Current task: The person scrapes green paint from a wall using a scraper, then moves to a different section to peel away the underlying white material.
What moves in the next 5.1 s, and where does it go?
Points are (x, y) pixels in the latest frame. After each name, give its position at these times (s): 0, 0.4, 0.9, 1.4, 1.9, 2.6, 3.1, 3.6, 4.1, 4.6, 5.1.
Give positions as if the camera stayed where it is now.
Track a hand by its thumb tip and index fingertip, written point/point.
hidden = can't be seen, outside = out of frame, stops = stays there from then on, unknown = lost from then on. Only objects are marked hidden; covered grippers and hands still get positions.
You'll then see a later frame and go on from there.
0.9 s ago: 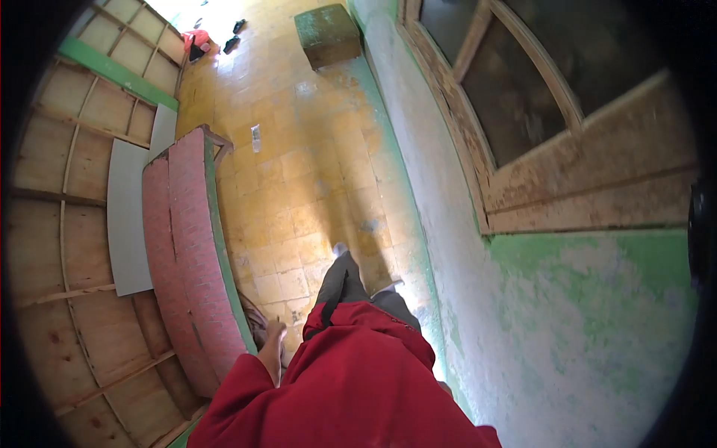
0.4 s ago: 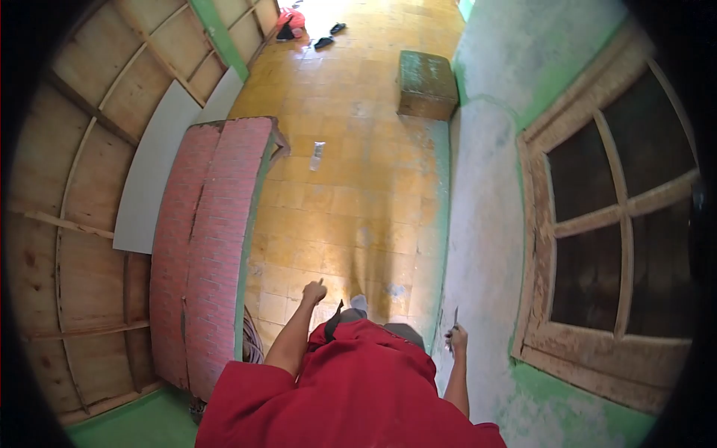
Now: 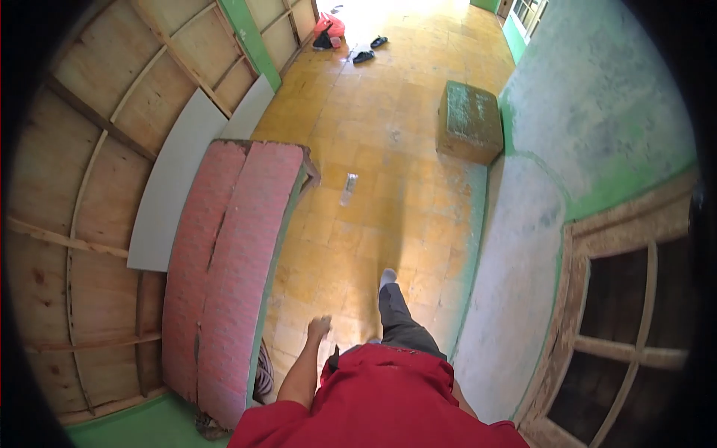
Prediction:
metal paint scraper: (465, 320) (458, 236) (439, 185) (435, 118) (450, 57) (474, 49) (488, 45) (459, 32) (530, 72) (550, 96) (549, 99)
left hand: (328, 323)/(328, 320) (308, 273)/(313, 283) (306, 145)/(300, 154) (323, 76)/(319, 82) (342, 48)/(336, 48) (417, 11)/(411, 11) (444, 12)/(438, 10) (511, 26)/(506, 24) (522, 62)/(519, 62) (551, 96)/(548, 99) (550, 102)/(549, 104)
right hand: (435, 352)/(435, 351) (456, 237)/(454, 241) (436, 190)/(436, 196) (430, 121)/(430, 124) (444, 57)/(445, 60) (438, 55)/(436, 55) (483, 42)/(483, 43) (464, 36)/(463, 38) (528, 68)/(530, 75) (548, 91)/(548, 95) (548, 94)/(548, 95)

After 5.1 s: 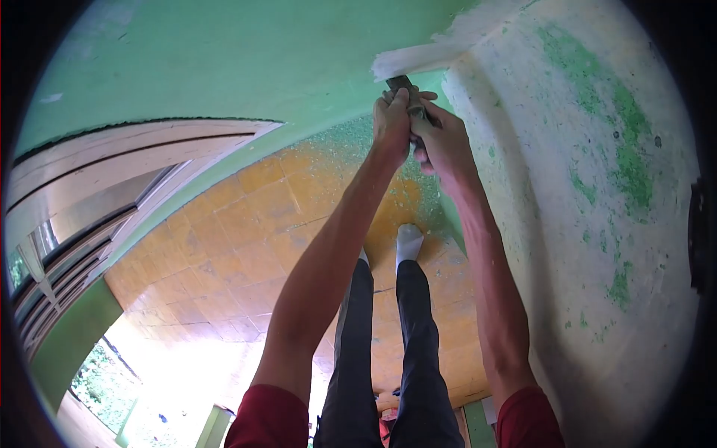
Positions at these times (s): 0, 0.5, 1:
metal paint scraper: (411, 100) (428, 94) (442, 97)
left hand: (400, 87)/(424, 92) (417, 86)/(432, 94) (433, 81)/(445, 91)
right hand: (413, 118)/(409, 119) (426, 119)/(419, 108) (442, 116)/(433, 101)

